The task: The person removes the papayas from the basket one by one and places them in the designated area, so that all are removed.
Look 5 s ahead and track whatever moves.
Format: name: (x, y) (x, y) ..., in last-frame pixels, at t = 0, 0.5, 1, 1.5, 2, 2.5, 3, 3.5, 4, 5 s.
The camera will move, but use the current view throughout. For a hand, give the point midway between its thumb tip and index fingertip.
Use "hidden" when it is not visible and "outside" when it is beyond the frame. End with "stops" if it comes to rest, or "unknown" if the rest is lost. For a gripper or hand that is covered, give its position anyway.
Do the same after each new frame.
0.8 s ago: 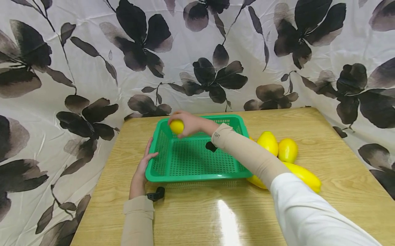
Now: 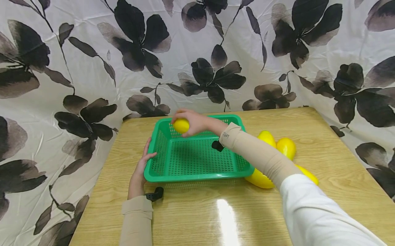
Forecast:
yellow papaya: (181, 125) (201, 128) (235, 132) (251, 136) (256, 152) (265, 166) (269, 178) (267, 193) (265, 199) (265, 201)
right hand: (172, 130) (190, 132) (222, 136) (237, 140) (241, 156) (249, 170) (253, 181) (252, 196) (251, 202) (250, 202)

